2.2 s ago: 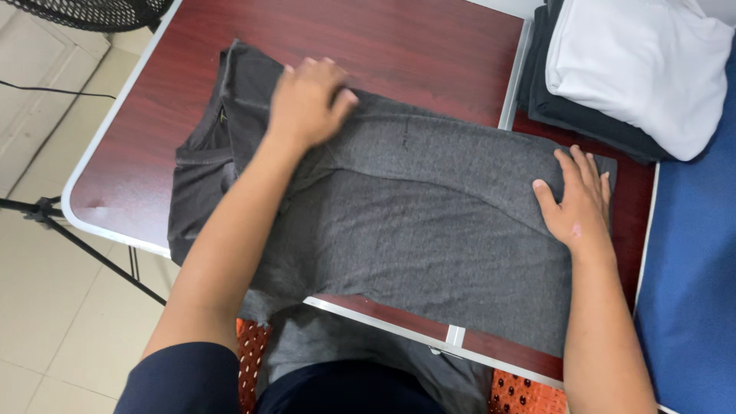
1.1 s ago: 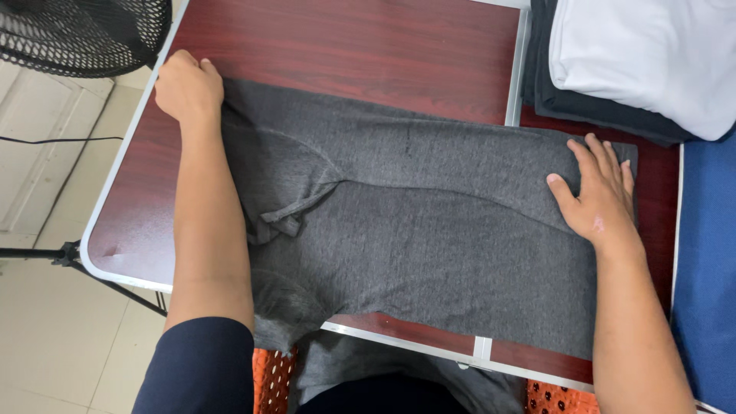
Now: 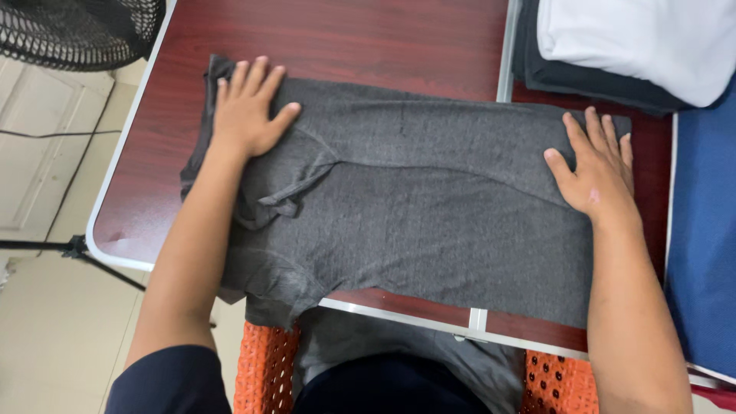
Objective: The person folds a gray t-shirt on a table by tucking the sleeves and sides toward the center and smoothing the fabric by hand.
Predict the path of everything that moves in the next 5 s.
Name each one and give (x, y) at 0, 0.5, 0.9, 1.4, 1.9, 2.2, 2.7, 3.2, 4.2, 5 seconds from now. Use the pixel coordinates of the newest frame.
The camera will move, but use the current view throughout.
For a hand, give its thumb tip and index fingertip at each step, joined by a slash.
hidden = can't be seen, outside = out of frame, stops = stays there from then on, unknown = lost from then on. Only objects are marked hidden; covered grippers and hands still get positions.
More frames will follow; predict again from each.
gray t-shirt: (405, 201) (402, 201) (403, 198) (399, 196) (392, 197) (387, 194) (381, 197) (380, 194) stops
left hand: (296, 110)/(278, 67) (279, 158)/(254, 135) (272, 200)/(275, 190) (282, 232)/(293, 220) (293, 197)/(286, 187) (396, 161)/(398, 112) (373, 145)/(348, 90) (283, 112)/(242, 72) (381, 150)/(366, 102) (435, 145)/(404, 108)
right hand: (548, 156)/(570, 116) (564, 155)/(595, 120) (558, 158)/(580, 127) (556, 157)/(579, 125) (549, 151)/(570, 121) (493, 161)/(494, 122) (536, 147)/(559, 105) (564, 132)/(594, 95) (544, 138)/(552, 117) (534, 145)/(554, 101)

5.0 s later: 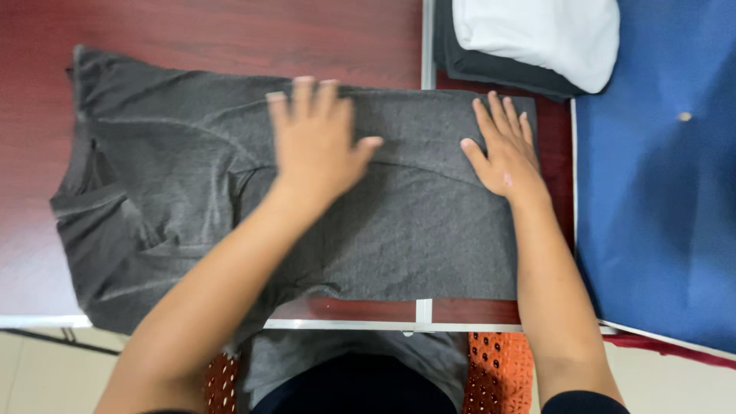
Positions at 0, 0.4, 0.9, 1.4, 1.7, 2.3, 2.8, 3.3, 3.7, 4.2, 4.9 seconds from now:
gray t-shirt: (316, 195) (323, 201) (334, 204) (342, 201) (345, 205) (348, 200) (348, 204) (348, 192) (331, 198) stops
left hand: (372, 145)/(338, 107) (415, 158)/(414, 110) (257, 107)/(233, 62) (180, 77)/(149, 42) (191, 87)/(143, 46) (264, 127)/(241, 70) (229, 108)/(194, 52) (264, 112)/(244, 62) (198, 93)/(162, 42) (277, 137)/(274, 86) (254, 130)/(242, 74)
right hand: (464, 143)/(478, 101) (457, 150)/(469, 107) (467, 159)/(481, 119) (470, 158)/(484, 122) (475, 153)/(483, 118) (479, 144)/(483, 110) (478, 146)/(484, 114) (469, 142)/(478, 104) (476, 137)/(494, 105) (463, 144)/(474, 105) (463, 147)/(474, 109)

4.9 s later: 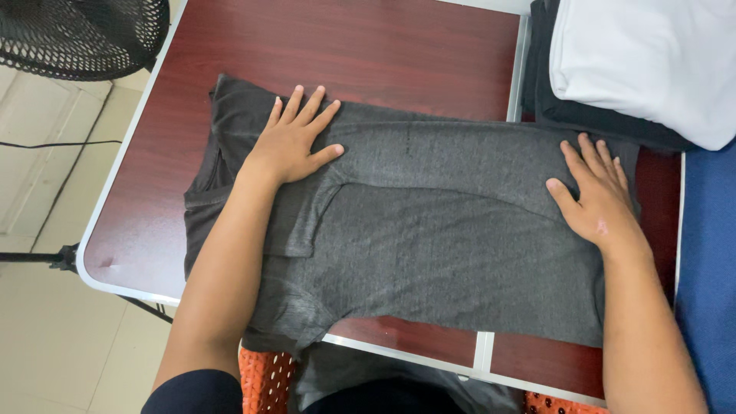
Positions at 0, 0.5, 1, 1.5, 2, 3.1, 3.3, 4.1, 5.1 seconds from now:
gray t-shirt: (405, 221) (406, 221) (404, 218) (400, 216) (398, 215) (417, 203) (417, 204) (418, 207) (410, 207)
left hand: (342, 152)/(337, 102) (344, 153)/(339, 103) (342, 151)/(338, 102) (340, 150)/(334, 102) (340, 150)/(334, 100) (472, 177)/(471, 170) (475, 176)/(474, 170) (479, 178)/(478, 167) (444, 165)/(442, 122)
right hand: (550, 182)/(566, 142) (550, 182)/(566, 144) (539, 182)/(553, 143) (548, 179)/(561, 139) (546, 177)/(561, 138) (524, 189)/(531, 176) (529, 186)/(534, 180) (535, 189)/(549, 186) (560, 165)/(580, 125)

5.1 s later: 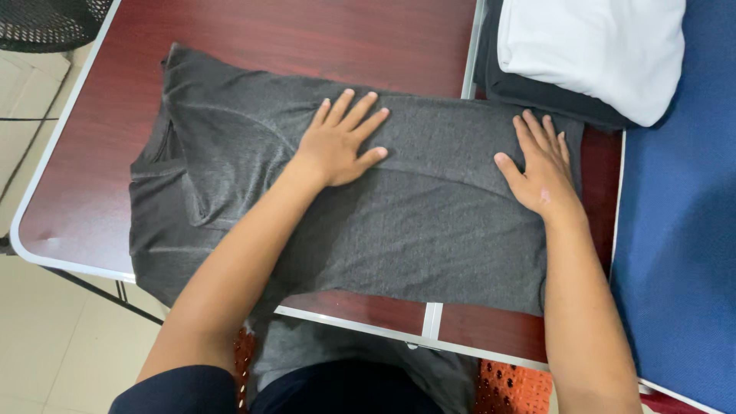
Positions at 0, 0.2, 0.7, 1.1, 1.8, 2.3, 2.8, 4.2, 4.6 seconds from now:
gray t-shirt: (357, 195) (356, 196) (363, 198) (359, 195) (350, 177) (354, 172) (341, 186) (326, 173) (312, 174)
left hand: (384, 153)/(384, 108) (338, 143)/(332, 99) (246, 112)/(225, 73) (224, 105)/(198, 68) (218, 69)/(190, 32) (214, 72)/(189, 33) (113, 251)/(108, 234) (147, 292)/(149, 274) (99, 285)/(124, 265)
right hand: (498, 156)/(519, 116) (498, 158)/(519, 117) (503, 158)/(531, 117) (503, 155)/(533, 116) (497, 149)/(532, 115) (501, 147)/(532, 112) (440, 170)/(449, 154) (217, 314)/(197, 299) (177, 304)/(180, 289)

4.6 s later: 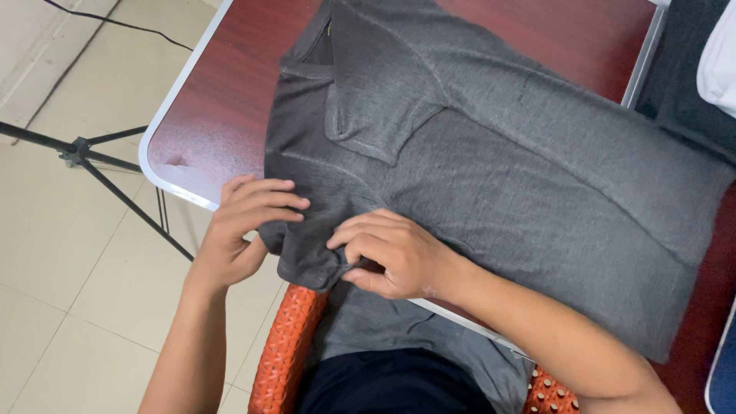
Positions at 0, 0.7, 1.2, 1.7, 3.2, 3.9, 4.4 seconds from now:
gray t-shirt: (485, 170) (495, 149) (496, 148) (497, 142) (485, 146) (492, 145) (483, 167)
left hand: (259, 236)/(292, 223) (335, 4)/(334, 22) (354, 19)/(346, 14) (340, 10)/(331, 10) (430, 85)/(435, 73) (420, 77)/(416, 51) (393, 111)/(385, 91)
right hand: (350, 278)/(361, 265) (433, 45)/(440, 50) (431, 71)/(447, 26) (426, 70)/(449, 37) (721, 288)/(727, 289) (718, 250)/outside (712, 271)/(730, 282)

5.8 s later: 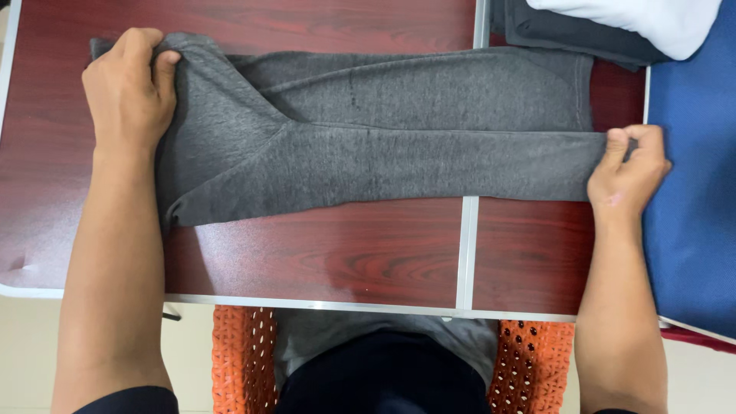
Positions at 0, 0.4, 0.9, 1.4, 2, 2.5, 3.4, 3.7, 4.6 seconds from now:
gray t-shirt: (362, 129) (359, 131) (362, 128) (367, 122) (363, 138) (363, 136) (354, 138) (355, 137) (340, 123)
left hand: (170, 55)/(160, 48) (184, 68)/(167, 57) (187, 68)/(172, 49) (127, 62)/(103, 40) (138, 109)/(115, 116) (117, 95)/(106, 114) (100, 76)/(86, 71) (105, 66)/(95, 68) (295, 156)/(269, 101)
right hand: (617, 135)/(617, 146) (593, 139)/(603, 138) (571, 150)/(576, 137) (478, 140)/(482, 116) (218, 79)/(218, 48) (227, 74)/(212, 59) (198, 80)/(200, 71) (214, 66)/(223, 61) (358, 160)/(352, 105)

